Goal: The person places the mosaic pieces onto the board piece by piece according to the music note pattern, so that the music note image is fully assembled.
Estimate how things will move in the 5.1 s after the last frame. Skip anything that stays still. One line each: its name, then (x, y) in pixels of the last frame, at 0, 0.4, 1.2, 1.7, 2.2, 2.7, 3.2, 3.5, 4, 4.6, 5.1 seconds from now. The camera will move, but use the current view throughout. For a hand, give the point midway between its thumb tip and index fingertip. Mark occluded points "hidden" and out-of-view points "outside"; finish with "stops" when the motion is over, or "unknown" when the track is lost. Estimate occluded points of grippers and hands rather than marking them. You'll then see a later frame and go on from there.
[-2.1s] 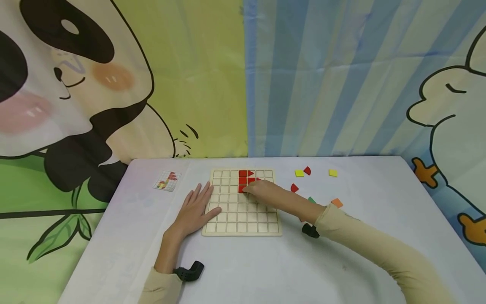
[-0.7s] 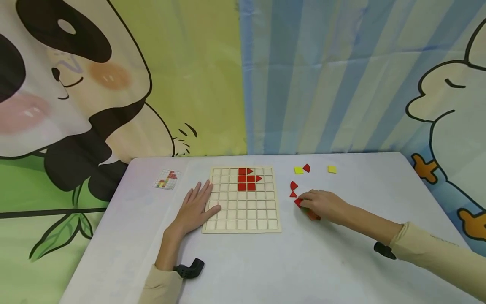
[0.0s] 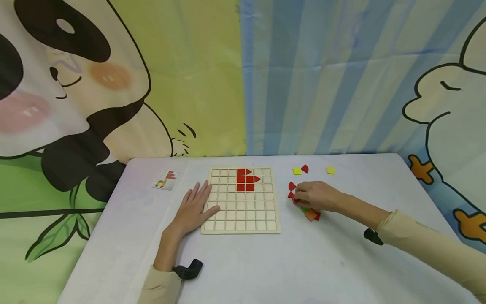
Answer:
red square tile: (297, 200) (271, 189) (259, 187) stops
red triangle tile: (291, 195) (291, 195) (291, 195) (291, 195) (290, 196) (290, 198) (270, 185) (269, 184) (267, 186) stops
right hand: (296, 206) (270, 195) (264, 189) (293, 197) (290, 204) (289, 204) (265, 192) (264, 190) (262, 191) (270, 189) (318, 179)

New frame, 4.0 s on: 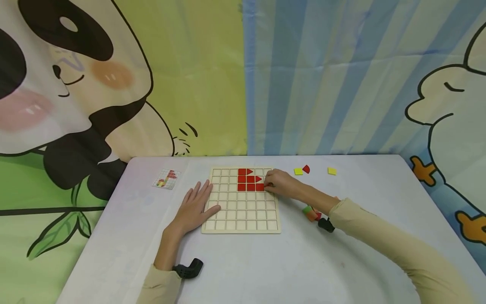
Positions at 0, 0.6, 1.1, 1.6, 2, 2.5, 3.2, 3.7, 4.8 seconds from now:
orange square tile: (336, 201) (336, 201) (336, 201) (336, 201) (337, 205) (279, 200) (241, 196) stops
right hand: (263, 191) (271, 189) (320, 180) (335, 209) (335, 211) (277, 206) (239, 201) (239, 202) (307, 215)

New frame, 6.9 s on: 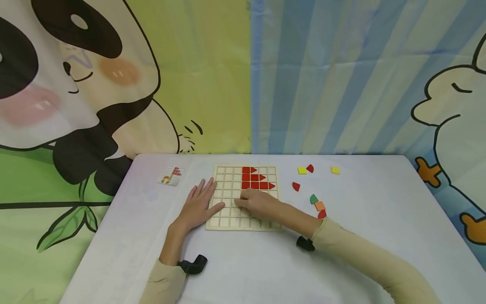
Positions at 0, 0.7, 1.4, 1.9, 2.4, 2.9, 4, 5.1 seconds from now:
orange square tile: hidden hidden (307, 220) (292, 216) (245, 213) stops
right hand: (237, 209) (292, 238) (307, 230) (290, 224) (242, 217) (241, 216) (279, 240) (319, 219)

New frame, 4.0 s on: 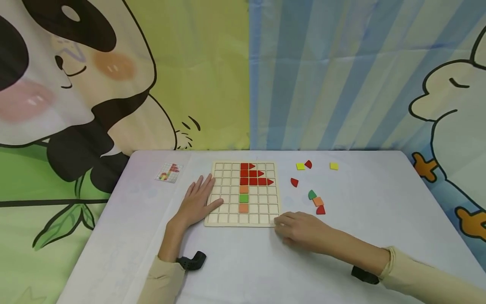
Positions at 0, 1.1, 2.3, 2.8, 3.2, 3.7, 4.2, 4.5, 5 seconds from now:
red quarter-circle tile: (320, 210) (319, 211) (264, 215) (245, 218) (243, 218) stops
right hand: (278, 236) (318, 215) (262, 219) (243, 221) stops

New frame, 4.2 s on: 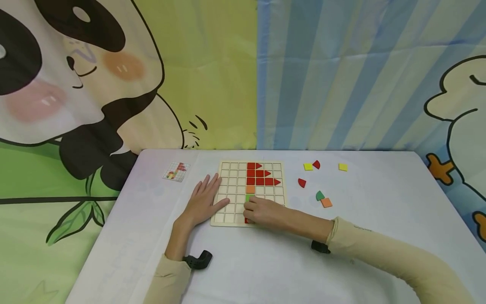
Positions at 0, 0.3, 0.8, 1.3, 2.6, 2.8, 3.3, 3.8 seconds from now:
yellow square tile: (343, 166) (343, 166) (343, 166) (343, 166) (302, 177) (267, 197) (240, 216) (238, 218)
right hand: (246, 220) (247, 219) (248, 222) (312, 187) (302, 181) (268, 200) (238, 221) (237, 223)

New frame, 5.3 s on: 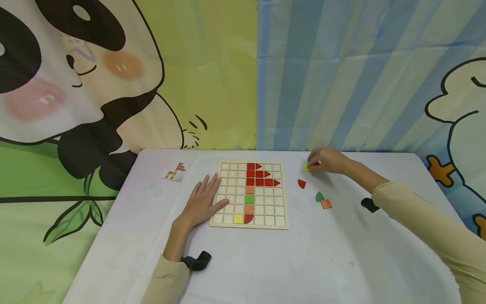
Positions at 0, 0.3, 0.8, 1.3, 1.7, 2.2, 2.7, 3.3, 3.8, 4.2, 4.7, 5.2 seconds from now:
yellow square tile: (308, 167) (308, 167) (286, 183) (242, 207) stops
red quarter-circle tile: (317, 166) (317, 166) (317, 166) (317, 166) (317, 166) (317, 166) (317, 166) (317, 166) (317, 166) (317, 167) (316, 166) (261, 188)
right hand: (308, 170) (309, 173) (286, 186) (239, 211) (236, 214) (236, 216) (237, 217) (271, 230) (310, 189) (314, 173) (312, 170) (257, 192)

